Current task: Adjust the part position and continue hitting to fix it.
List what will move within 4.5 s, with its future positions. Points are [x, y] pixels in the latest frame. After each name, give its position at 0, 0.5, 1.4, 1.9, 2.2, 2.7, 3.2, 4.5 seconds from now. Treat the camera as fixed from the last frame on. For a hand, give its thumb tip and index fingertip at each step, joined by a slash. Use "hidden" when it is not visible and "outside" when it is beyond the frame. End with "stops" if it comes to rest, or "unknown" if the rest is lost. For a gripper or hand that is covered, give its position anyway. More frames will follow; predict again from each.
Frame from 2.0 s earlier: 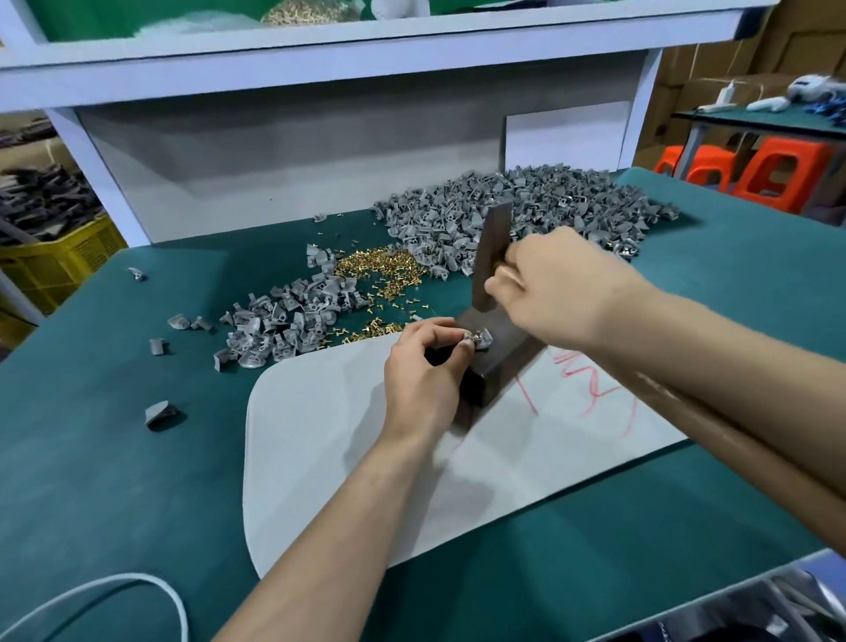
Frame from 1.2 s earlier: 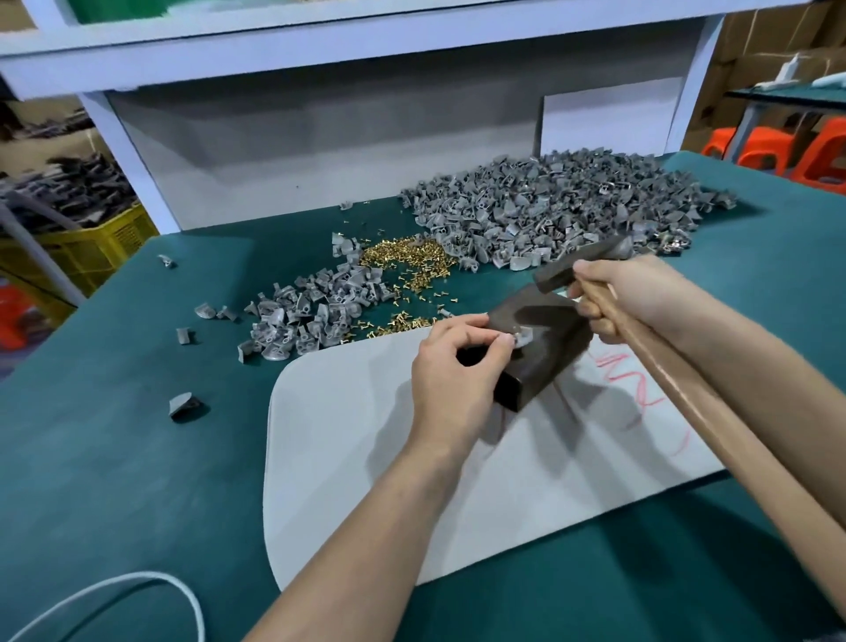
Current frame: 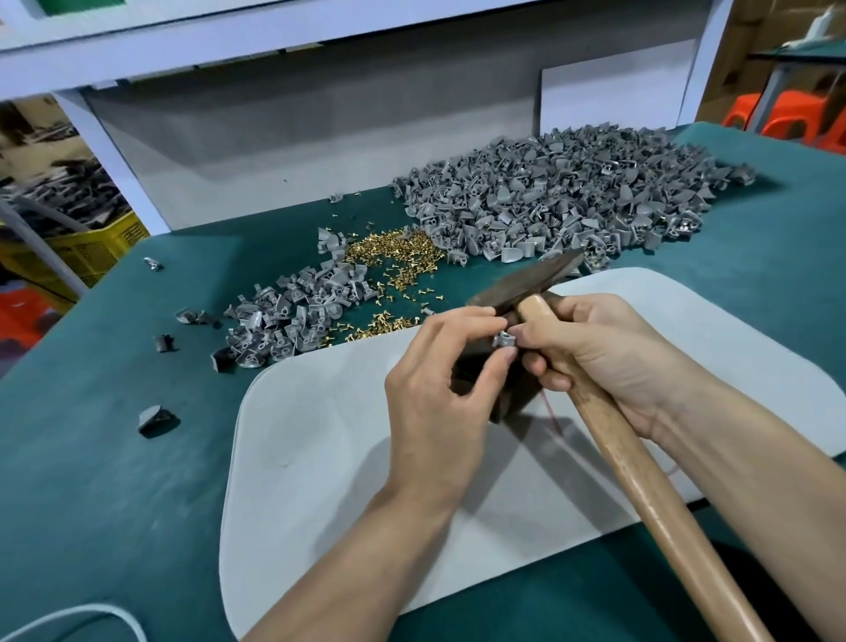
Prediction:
wooden-handled hammer: [617, 439] [614, 435] [609, 448] [602, 440] [616, 446] [627, 435] [635, 443] [632, 464]
left hand: [506, 348]/[499, 325] [496, 343]/[497, 310] [492, 349]/[508, 330] [501, 349]/[514, 326] [504, 358]/[517, 338] [497, 358]/[516, 337] [496, 347]/[518, 328] [505, 338]/[511, 339]
right hand: [505, 341]/[504, 338] [501, 335]/[498, 329] [503, 353]/[497, 344] [508, 350]/[503, 336] [518, 361]/[504, 345] [516, 362]/[505, 349] [514, 355]/[503, 345] [507, 323]/[493, 336]

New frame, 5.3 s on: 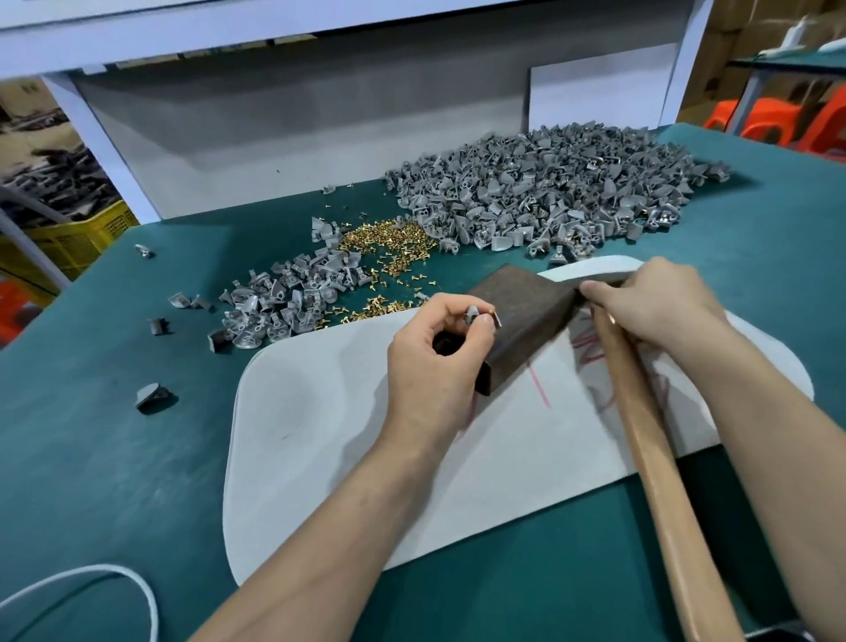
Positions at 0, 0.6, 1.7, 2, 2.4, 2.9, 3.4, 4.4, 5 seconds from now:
wooden-handled hammer: [641, 417] [627, 440] stops
small grey plastic part: [481, 316] [493, 303] [482, 296] [477, 297] [474, 295] [473, 298] [472, 299] [469, 287] [467, 288]
small brass nail: [496, 319] [497, 298] [492, 299] hidden hidden hidden hidden [483, 281] [477, 278]
left hand: [488, 319]/[498, 318] [493, 311]/[505, 289] [482, 315]/[480, 274] [492, 319]/[481, 267] [479, 315]/[470, 274] [480, 320]/[468, 283] [480, 320]/[468, 284] [479, 308]/[464, 277] [471, 298]/[455, 284]
right hand: [584, 285]/[625, 312] [505, 301]/[490, 288] [492, 298]/[486, 293] [492, 298]/[482, 295] [482, 300]/[482, 289] [482, 304]/[481, 296] [484, 303]/[478, 297] [477, 303]/[498, 275] [482, 293]/[491, 280]

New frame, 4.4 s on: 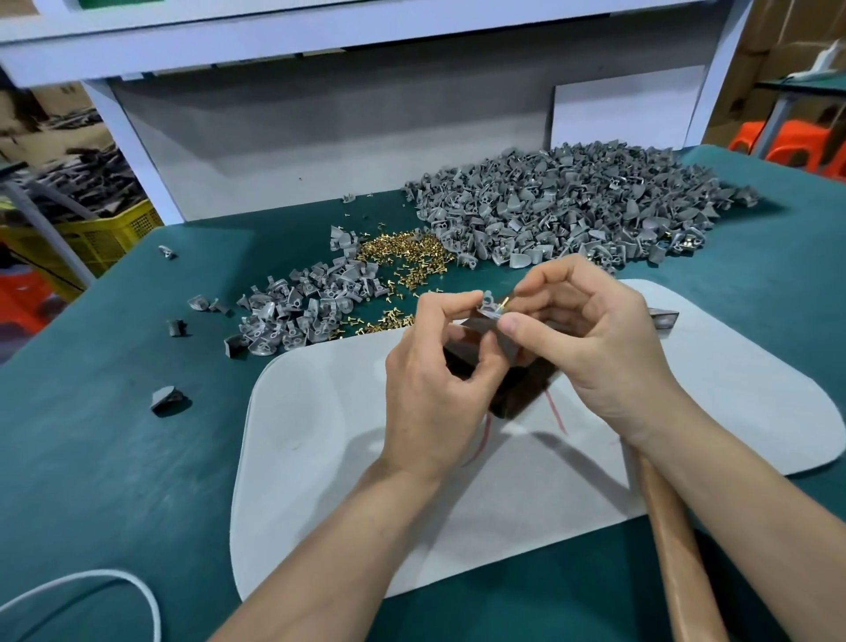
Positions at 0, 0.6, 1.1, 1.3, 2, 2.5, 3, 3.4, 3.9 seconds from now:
small grey plastic part: [489, 308] [487, 309] [497, 327] [497, 333] [500, 315] [494, 321] [496, 329] stops
small brass nail: [504, 303] [498, 300] [501, 321] [498, 322] hidden hidden hidden hidden hidden
left hand: [498, 330]/[485, 298] [491, 319]/[475, 305] [484, 328]/[492, 321] [482, 325]/[494, 313] [508, 342]/[500, 288] [497, 341]/[488, 299] [496, 348]/[488, 309] [495, 349]/[488, 317] [495, 350]/[484, 317]
right hand: [497, 326]/[519, 298] [502, 316]/[512, 303] [497, 335]/[509, 323] [500, 327]/[508, 324] [508, 317]/[508, 315] [505, 328]/[500, 321] [510, 334]/[512, 334] [509, 343]/[514, 344] [507, 344]/[512, 347]

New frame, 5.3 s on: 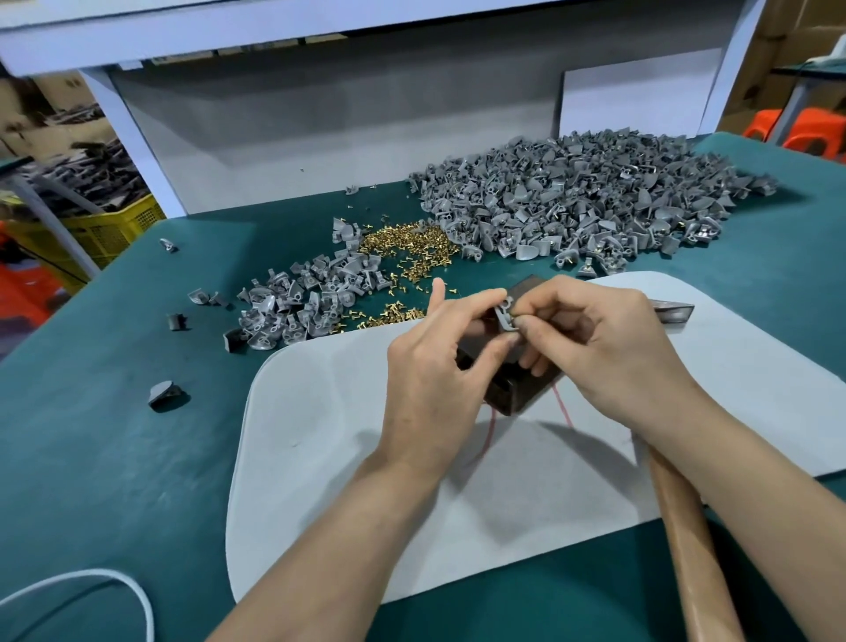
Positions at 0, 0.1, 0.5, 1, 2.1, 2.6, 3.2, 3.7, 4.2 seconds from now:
wooden-handled hammer: [669, 470] [669, 470] [669, 470] [664, 440] [744, 429] [722, 448] [711, 413] [725, 403] [714, 444]
small grey plastic part: [506, 315] [501, 314] [504, 313] [494, 321] [507, 337] stops
small brass nail: [513, 315] [513, 316] [513, 313] [498, 317] [505, 332] stops
left hand: [506, 333]/[495, 294] [507, 334]/[496, 290] [508, 324]/[499, 294] [502, 333]/[493, 317] [495, 338]/[501, 334] [496, 341]/[498, 338] [491, 342]/[495, 345] stops
right hand: [514, 322]/[512, 323] [515, 320]/[506, 318] [515, 316]/[512, 312] [600, 330]/[656, 347] [539, 284]/[560, 299] [540, 297]/[577, 343] [513, 270]/[552, 299] [528, 274]/[563, 309] [508, 272]/[542, 303]

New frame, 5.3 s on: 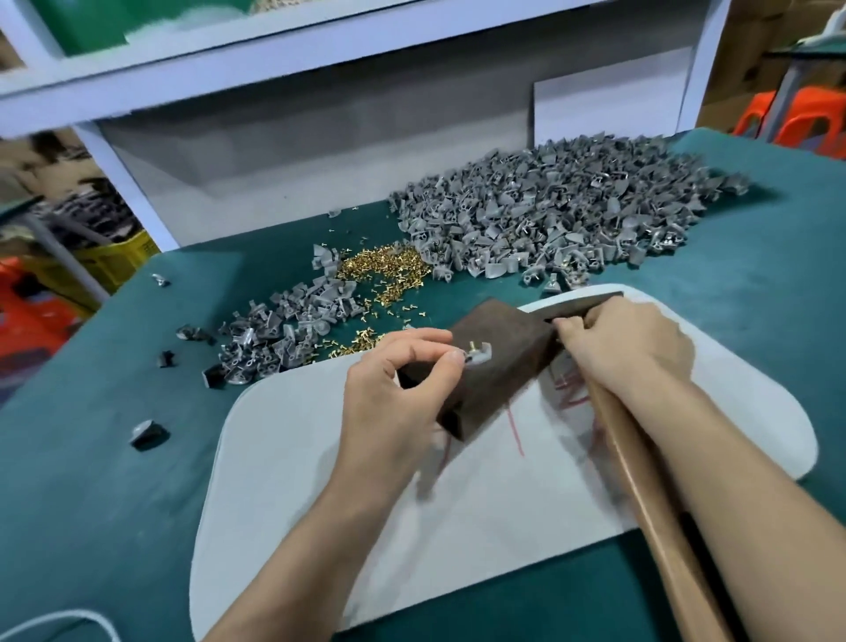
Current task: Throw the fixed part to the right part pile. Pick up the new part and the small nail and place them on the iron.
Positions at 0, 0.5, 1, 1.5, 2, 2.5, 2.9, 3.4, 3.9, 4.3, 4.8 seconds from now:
wooden-handled hammer: [628, 443] [621, 445] [619, 439] [615, 438] [618, 436] [590, 525] stops
small grey plastic part: hidden hidden [359, 303] hidden hidden hidden hidden [424, 333] [431, 335] [417, 348] [410, 351]
left hand: [460, 365]/[467, 375] [345, 311]/[352, 289] [356, 307]/[359, 294] [374, 295]/[376, 292] [386, 301]/[393, 304] [443, 316]/[457, 307] [436, 329]/[448, 323] [427, 340]/[435, 310] [424, 341]/[439, 313] [436, 340]/[447, 324] [431, 346]/[435, 331]
right hand: [566, 310]/[589, 333] [567, 308]/[591, 329] [568, 306]/[590, 330] [567, 306]/[589, 333] [576, 289]/[605, 306] [456, 333]/[436, 305] [448, 332]/[445, 329] [451, 320]/[452, 319] [442, 344]/[435, 337] [445, 341]/[451, 323] [440, 341]/[437, 338]

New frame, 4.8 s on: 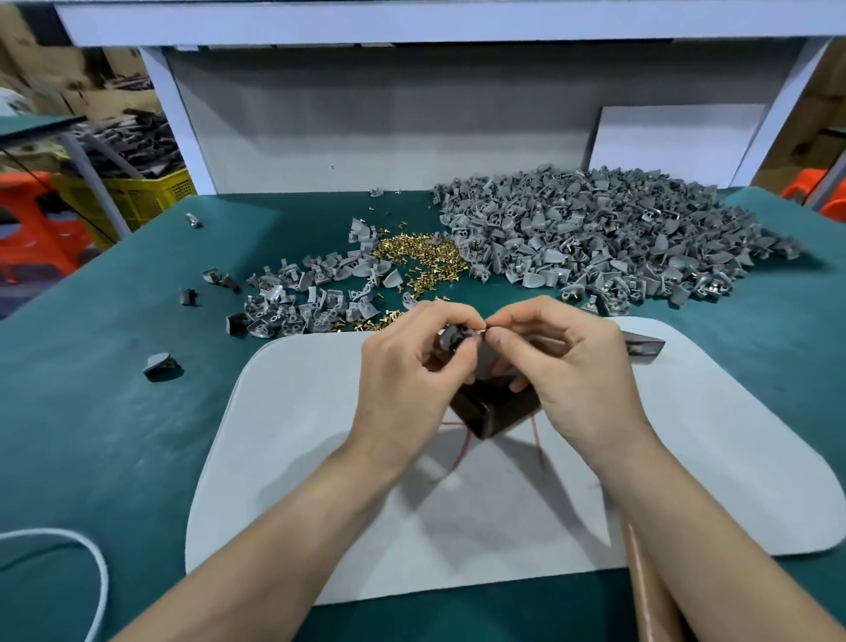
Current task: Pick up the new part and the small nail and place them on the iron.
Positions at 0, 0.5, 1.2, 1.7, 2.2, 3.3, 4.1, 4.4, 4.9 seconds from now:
small grey plastic part: [452, 338] [495, 331] [492, 328] [489, 321] [490, 321] [493, 327] stops
small brass nail: [481, 332] [502, 321] hidden hidden hidden [500, 340] stops
left hand: [474, 337]/[483, 323] [482, 334]/[505, 310] [482, 333]/[496, 308] [493, 339]/[493, 309] [493, 342]/[500, 309] [496, 346]/[499, 313] [491, 344]/[497, 313] [496, 346]/[499, 304] [500, 351]/[505, 308]
right hand: [485, 333]/[485, 329] [501, 324]/[507, 328] [497, 328]/[503, 331] [494, 330]/[500, 333] [500, 327]/[503, 332] [495, 335]/[502, 337] [496, 334]/[501, 338] [502, 333]/[504, 331] [500, 338]/[506, 349]

